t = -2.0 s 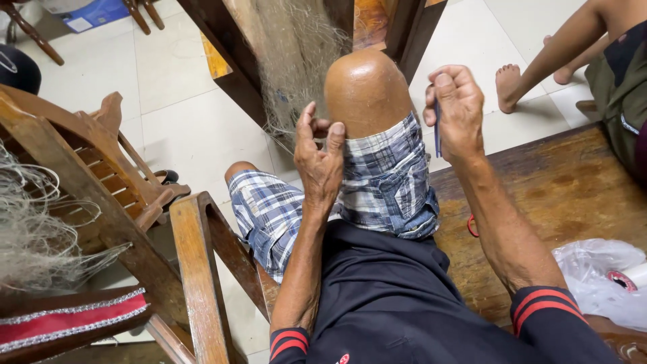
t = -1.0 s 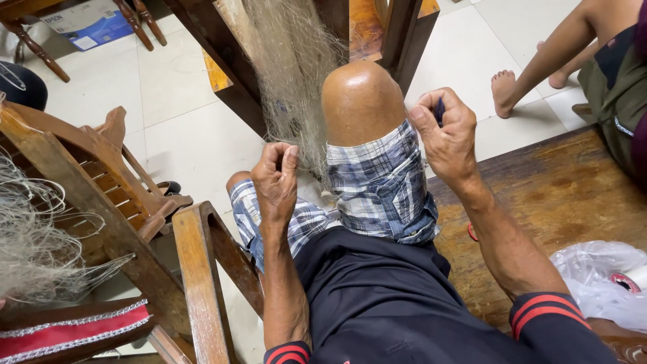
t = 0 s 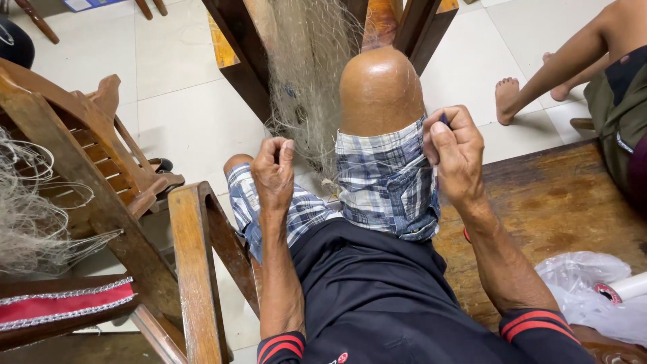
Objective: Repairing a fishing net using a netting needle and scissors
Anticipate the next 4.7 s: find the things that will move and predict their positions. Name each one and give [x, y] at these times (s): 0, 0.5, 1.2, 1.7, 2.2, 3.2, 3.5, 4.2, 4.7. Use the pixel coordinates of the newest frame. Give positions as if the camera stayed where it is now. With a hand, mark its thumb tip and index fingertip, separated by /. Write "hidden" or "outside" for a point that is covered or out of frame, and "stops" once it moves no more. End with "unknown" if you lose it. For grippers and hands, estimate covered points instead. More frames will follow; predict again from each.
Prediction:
blue netting needle: [444, 121] [428, 108] [419, 105] [421, 115] [429, 121] [424, 122] [423, 133] [422, 157] [456, 166]
translucent nylon fishing net: [311, 73] [308, 76] [298, 82] [296, 85] [299, 81] [295, 84] [296, 88] [294, 93] [299, 90]
left hand: [290, 140]/[290, 147] [296, 131]/[297, 137] [294, 134]/[295, 142] [294, 136]/[295, 144] [296, 140]/[297, 147] [298, 143]/[300, 149] [299, 143]/[301, 148] [305, 144]/[306, 150] [305, 146]/[307, 153]
right hand: [437, 124]/[427, 123] [428, 108]/[425, 100] [404, 109]/[401, 106] [404, 120]/[409, 111] [408, 130]/[411, 111] [406, 128]/[410, 116] [403, 128]/[392, 125] [414, 184]/[414, 178] [469, 196]/[475, 186]

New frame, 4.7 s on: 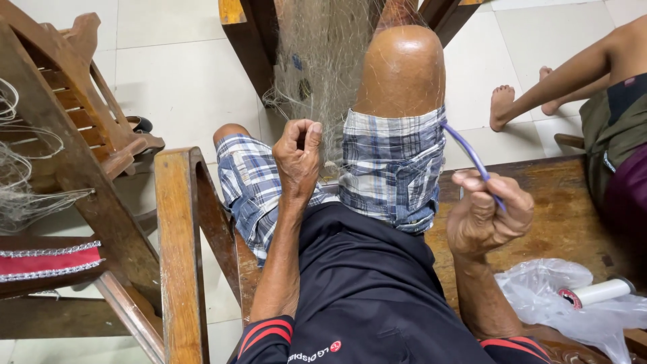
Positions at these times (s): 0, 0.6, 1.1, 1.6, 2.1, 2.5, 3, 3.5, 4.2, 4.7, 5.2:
blue netting needle: [473, 161] [419, 174] [422, 183] [430, 174] [425, 182] [393, 160] [413, 129] [418, 133] [426, 137] [431, 135] [445, 148]
translucent nylon fishing net: [321, 59] [327, 65] [337, 65] [339, 66] [332, 62] [325, 64] [326, 62] [336, 54] [337, 48] stops
left hand: [316, 122]/[316, 129] [333, 121]/[332, 122] [351, 156]/[351, 143] [419, 179]/[425, 168] [417, 183]/[422, 178] [383, 171]/[387, 154] [397, 132]/[400, 127] [408, 116]/[407, 118] [413, 125]/[414, 128] [416, 131]/[438, 118] [435, 153]/[441, 140]
right hand: [482, 192]/[489, 183] [464, 180]/[454, 176] [449, 176]/[442, 174] [445, 181]/[436, 162] [425, 144]/[422, 153] [427, 145]/[424, 154] [430, 146]/[428, 156] [424, 152]/[422, 161] [436, 156]/[426, 162] [425, 156]/[416, 162] [417, 154]/[411, 161]

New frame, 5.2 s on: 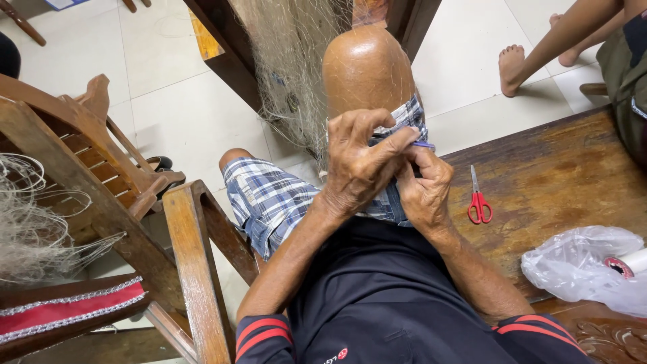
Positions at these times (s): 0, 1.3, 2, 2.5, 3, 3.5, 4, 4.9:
blue netting needle: [419, 145] [393, 185] [494, 105] [509, 95] [540, 98] [492, 56] [482, 29] [515, 65]
translucent nylon fishing net: [291, 63] [290, 61] [284, 71] [287, 75] [286, 76] [286, 85] [286, 89] [283, 92]
left hand: [409, 151]/[413, 137] [401, 179]/[410, 160] [395, 128]/[384, 106] [395, 140]/[369, 101] [395, 142]/[369, 101] [396, 144]/[369, 103] [397, 144]/[371, 102] [373, 131]/[350, 137]
right hand: [398, 152]/[395, 159] [434, 152]/[430, 143] [456, 123]/[448, 109] [469, 114]/[463, 99] [486, 118]/[479, 101] [456, 80]/[451, 68] [482, 30]/[476, 25] [472, 92]/[466, 82]

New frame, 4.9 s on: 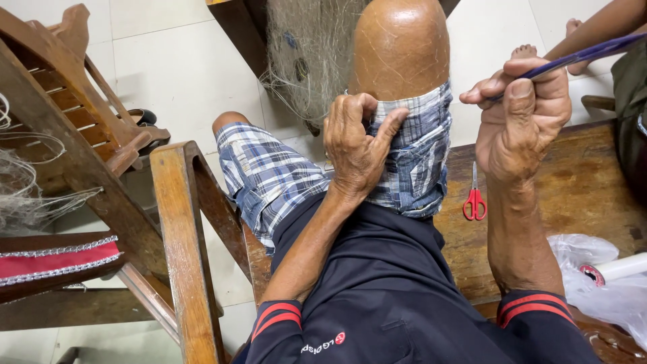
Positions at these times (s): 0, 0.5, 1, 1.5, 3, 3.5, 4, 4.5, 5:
blue netting needle: [576, 58] [603, 77] [634, 119] [503, 120] [472, 163] [476, 165] [468, 170] [484, 174] [514, 166]
translucent nylon fishing net: [308, 51] [311, 51] [312, 51] [313, 49] [312, 42] [314, 39] [313, 41] stops
left hand: [402, 110]/[374, 113] [398, 105]/[389, 111] [396, 104]/[388, 114] [398, 107]/[389, 118] [423, 90]/[438, 88] [427, 109]/[448, 96] [420, 109]/[453, 84] [419, 104]/[415, 95] [415, 109]/[410, 104]
right hand: [522, 81]/[513, 69] [566, 89]/[561, 76] [627, 129]/[620, 110] [473, 146]/[470, 125] [443, 168]/[441, 170] [446, 169]/[444, 172] [439, 172]/[438, 175] [449, 173]/[448, 174] [473, 164]/[472, 166]

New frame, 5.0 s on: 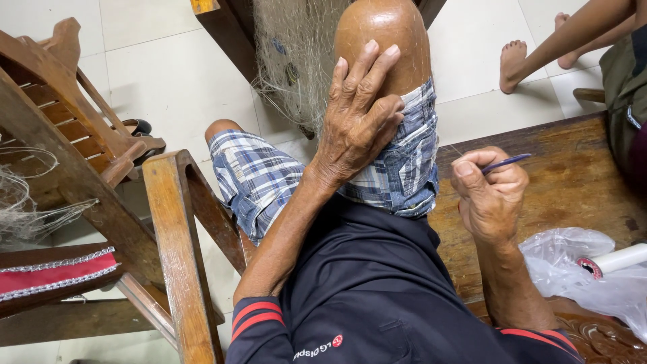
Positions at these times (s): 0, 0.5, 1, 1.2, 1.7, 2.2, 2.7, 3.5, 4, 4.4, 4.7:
blue netting needle: [500, 164] [483, 178] [483, 183] [466, 192] [428, 205] [407, 211] [391, 216] [392, 230] [451, 236] [472, 220] [474, 210]
left hand: [399, 112]/[395, 107] [400, 126]/[398, 123] [424, 116]/[416, 123] [420, 124]/[408, 132] [410, 139]/[397, 136] [399, 152]/[394, 146] [401, 148]/[389, 148] [394, 125]/[393, 133] [403, 130]/[401, 131] [393, 132]/[389, 118] [391, 128]/[386, 123]
right hand: [461, 163]/[460, 165] [448, 172]/[448, 179] [448, 176]/[450, 181] [437, 184]/[440, 187] [406, 195]/[408, 197] [389, 199]/[391, 202] [378, 203]/[380, 206] [377, 212]/[378, 216] [421, 215]/[420, 215] [435, 199]/[437, 198] [440, 190]/[441, 192]

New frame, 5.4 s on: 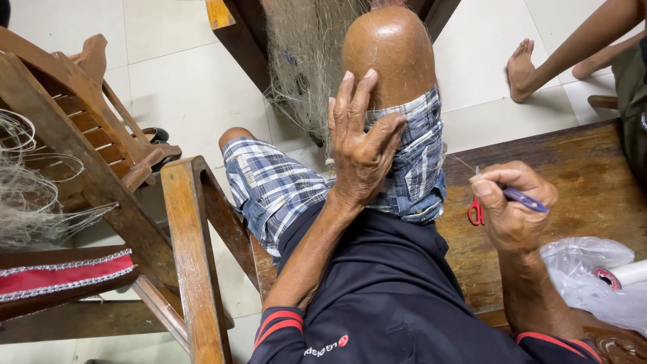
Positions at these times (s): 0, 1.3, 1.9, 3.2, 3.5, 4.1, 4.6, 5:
blue netting needle: [523, 199] [512, 137] [498, 157] [545, 169] [501, 140] [501, 142] [531, 155] [558, 170]
translucent nylon fishing net: [305, 59] [304, 58] [298, 53] [326, 57] outside outside stops
left hand: [403, 121]/[398, 121] [387, 132]/[386, 134] [343, 64]/[331, 37] outside [322, 20]/[320, 16] [282, 88]/[286, 78] [362, 161]/[358, 144] [358, 165]/[369, 139]
right hand: [477, 180]/[482, 180] [482, 126]/[484, 136] [472, 144]/[476, 133] [505, 150]/[514, 132] [480, 139]/[480, 118] [493, 145]/[474, 124] [514, 166]/[493, 143] [541, 176]/[511, 154]

